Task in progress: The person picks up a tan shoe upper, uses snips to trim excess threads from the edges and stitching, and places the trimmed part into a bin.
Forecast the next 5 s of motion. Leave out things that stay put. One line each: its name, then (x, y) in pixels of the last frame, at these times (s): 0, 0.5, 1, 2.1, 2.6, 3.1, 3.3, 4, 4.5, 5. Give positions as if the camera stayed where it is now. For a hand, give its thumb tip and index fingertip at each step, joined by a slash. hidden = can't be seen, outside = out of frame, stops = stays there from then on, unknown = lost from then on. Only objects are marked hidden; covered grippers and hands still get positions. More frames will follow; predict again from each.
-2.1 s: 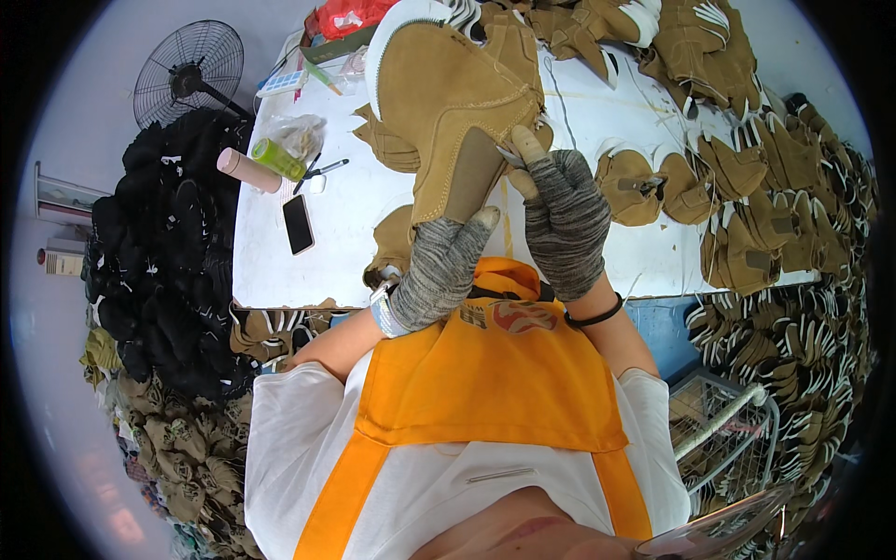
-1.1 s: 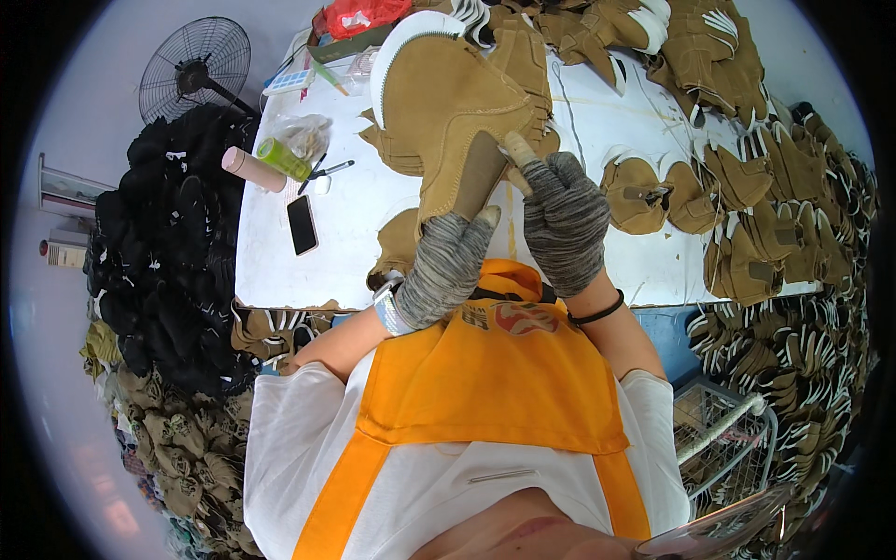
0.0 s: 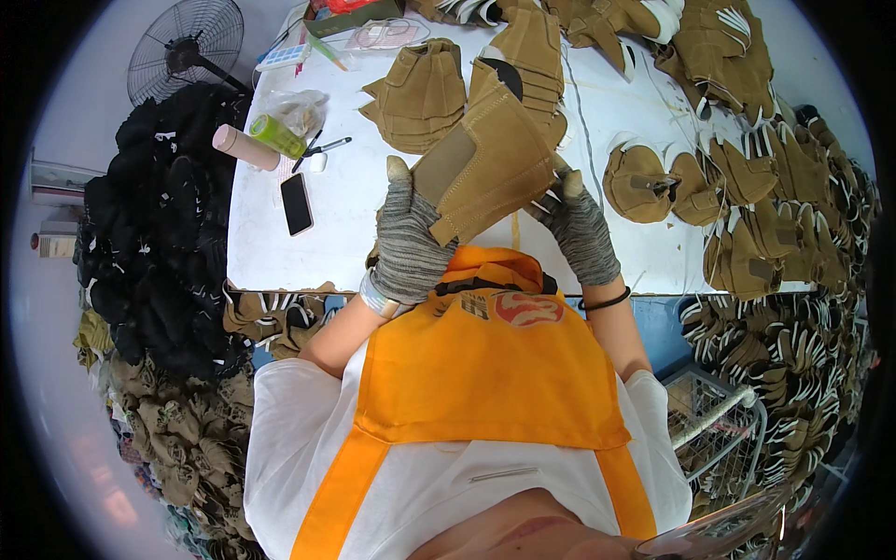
tan shoe upper with white trim: (483, 161) (455, 166) (454, 174) (566, 172) (646, 191) (688, 225) (698, 233) (651, 233) (577, 244) (390, 248)
pink thread snips: (549, 204) hidden hidden hidden hidden (574, 224) stops
left hand: (390, 164)/(463, 156) (381, 175)/(430, 158) (372, 186)/(426, 168) (484, 173)/(531, 157) (582, 186)/(608, 167) (651, 216)/(674, 204) (669, 237)/(674, 203) (607, 359)/(624, 327) (543, 266)/(538, 237) (346, 276)/(358, 266)
right hand: (571, 174)/(543, 159) (494, 215)/(506, 165) (499, 220)/(509, 152) (602, 230)/(612, 213) (643, 246)/(646, 237) (666, 264)/(674, 263) (691, 289)/(701, 282) (698, 289)/(676, 243) (631, 261)/(602, 240) (423, 240)/(424, 242)

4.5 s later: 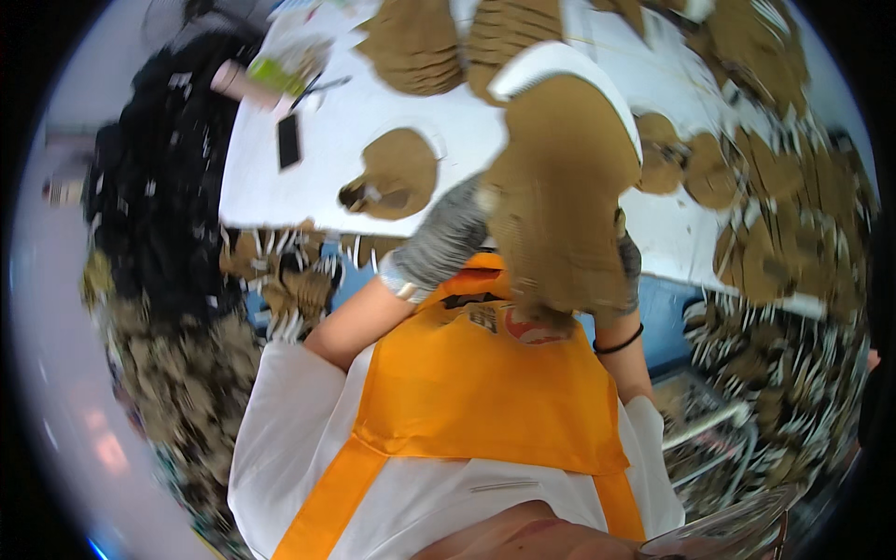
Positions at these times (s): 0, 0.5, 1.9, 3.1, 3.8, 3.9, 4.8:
tan shoe upper with white trim: (560, 189) (365, 186) (400, 145) (330, 136) stops
tan shoe upper with white trim: (523, 66) (523, 66) (486, 64) (358, 24) (339, 24) (329, 32) (332, 61)
left hand: (501, 196)/(509, 173) (322, 213)/(336, 204) (395, 139)/(399, 143) (248, 50)/(316, 14) (284, 55)/(315, 26) (297, 64)/(315, 34) (288, 122)/(313, 72)
right hand: (623, 217)/(591, 189) (395, 176)/(399, 180) (446, 46)/(455, 30) outside outside outside (360, 9)/outside

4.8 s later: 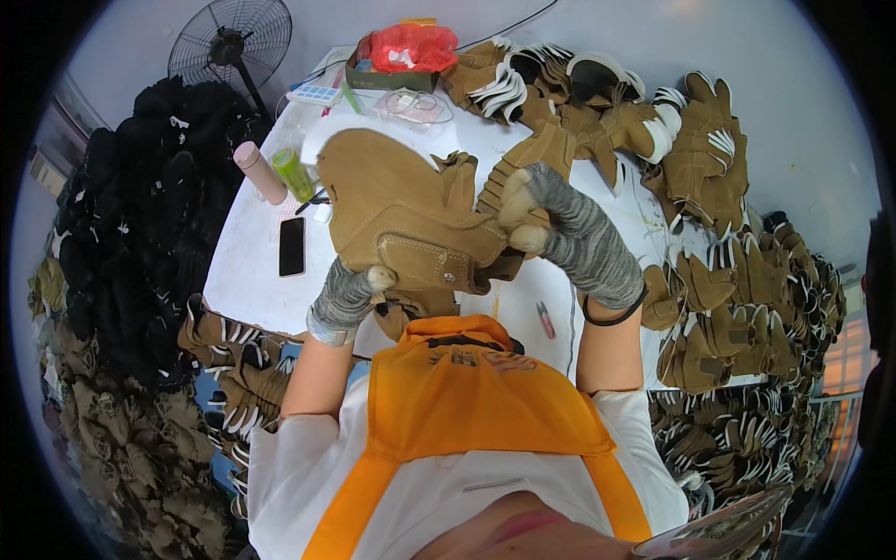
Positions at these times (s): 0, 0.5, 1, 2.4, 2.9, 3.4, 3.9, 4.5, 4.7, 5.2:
tan shoe upper with white trim: (409, 217) (389, 215) (363, 240) (417, 210) (426, 197) (440, 229) (448, 235) stops
left hand: (388, 279)/(391, 222) (441, 291)/(436, 238) (418, 270)/(412, 236) (454, 288)/(446, 235) (425, 237)/(416, 207) (438, 259)/(433, 220) (441, 257)/(438, 219) (448, 257)/(447, 224) (443, 253)/(444, 215) (434, 247)/(434, 199)
right hand: (515, 236)/(508, 210) (554, 177)/(553, 162) (518, 223)/(522, 209) (512, 237)/(533, 200) (535, 242)/(554, 217) (477, 254)/(487, 246) (476, 258)/(488, 247) (496, 233)/(503, 219) (489, 238)/(495, 220) (502, 257)/(498, 203)

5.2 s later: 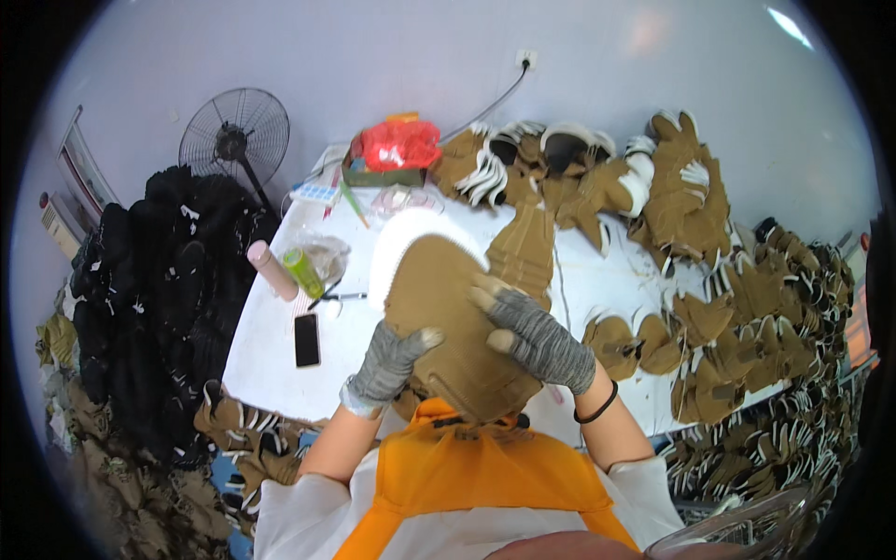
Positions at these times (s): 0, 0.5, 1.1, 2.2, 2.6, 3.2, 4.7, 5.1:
tan shoe upper with white trim: (448, 319) (456, 322) (421, 310) (410, 356) (405, 368) (415, 389) (474, 418) (467, 417)
left hand: (432, 333)/(431, 291) (434, 350)/(435, 305) (372, 309)/(416, 284) (331, 356)/(367, 306) (335, 392)/(360, 323) (358, 450)/(374, 359) (491, 398)/(485, 381) (468, 368)/(467, 374)
right hand: (493, 334)/(484, 289) (522, 332)/(511, 302) (503, 328)/(471, 307) (480, 373)/(460, 349) (491, 381)/(466, 357) (501, 413)/(478, 368) (558, 378)/(567, 369) (540, 384)/(548, 383)

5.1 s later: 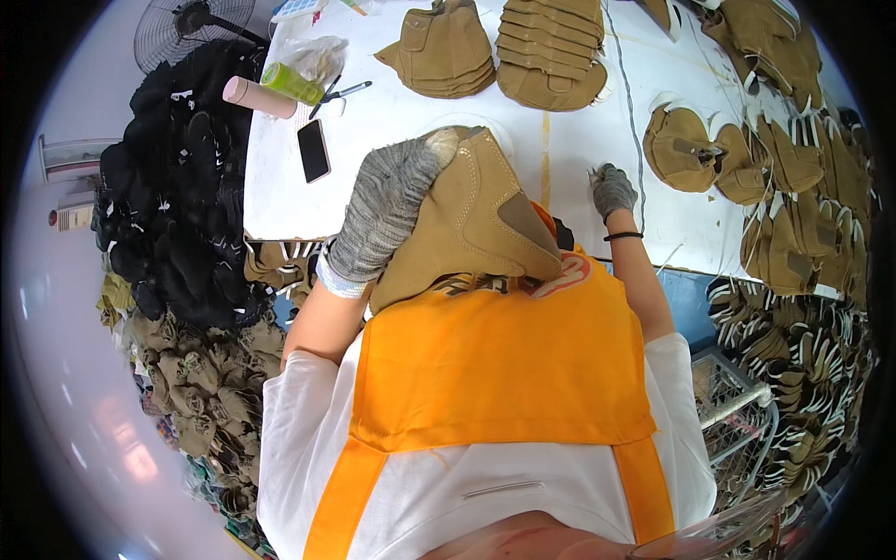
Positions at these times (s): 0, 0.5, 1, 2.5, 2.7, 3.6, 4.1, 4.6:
tan shoe upper with white trim: (462, 224) (435, 210) (413, 222) (427, 238) (430, 241) (450, 229) (463, 225) (505, 221)
pink thread snips: (603, 170) (588, 147) (525, 232) (532, 269) (535, 269) (606, 168) hidden hidden
left hand: (454, 146)/(462, 156) (428, 153)/(410, 173) (419, 165)/(443, 157) (437, 196)/(459, 175) (439, 198)/(462, 178) (426, 169)/(443, 168) (445, 167)/(457, 175) (450, 118)/(457, 117)
right hand: (594, 175)/(605, 175) (602, 131)/(581, 100) (480, 225)/(458, 191) (485, 246)/(467, 223) (490, 244)/(473, 221) (595, 176)/(601, 183) (582, 152)/(591, 142) (533, 215)/(542, 167)

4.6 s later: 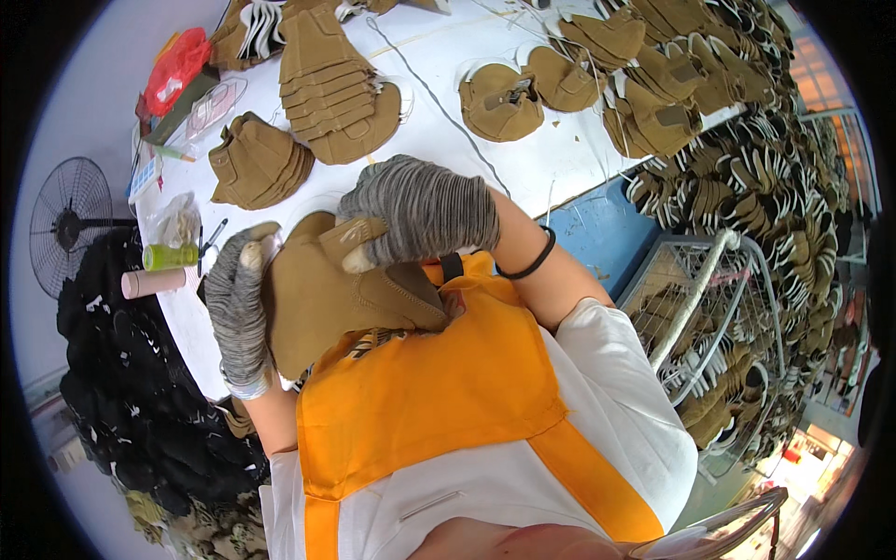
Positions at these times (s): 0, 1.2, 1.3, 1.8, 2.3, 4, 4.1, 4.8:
tan shoe upper with white trim: (343, 287) (395, 180) (397, 186) (368, 191) (322, 206) (351, 206) (354, 201) (398, 146)
left hand: (250, 245)/(264, 232) (342, 175)/(357, 154) (343, 179)/(363, 156) (311, 205)/(322, 177) (262, 222)/(296, 190) (311, 238)/(308, 206) (308, 231)/(305, 203) (359, 144)/(339, 141)
right hand: (359, 268)/(351, 222) (448, 158)/(415, 165) (443, 164)/(413, 168) (429, 167)/(402, 172) (410, 132)/(386, 165) (587, 127)/(615, 123) (590, 127)/(608, 128) (618, 95)/(632, 89)

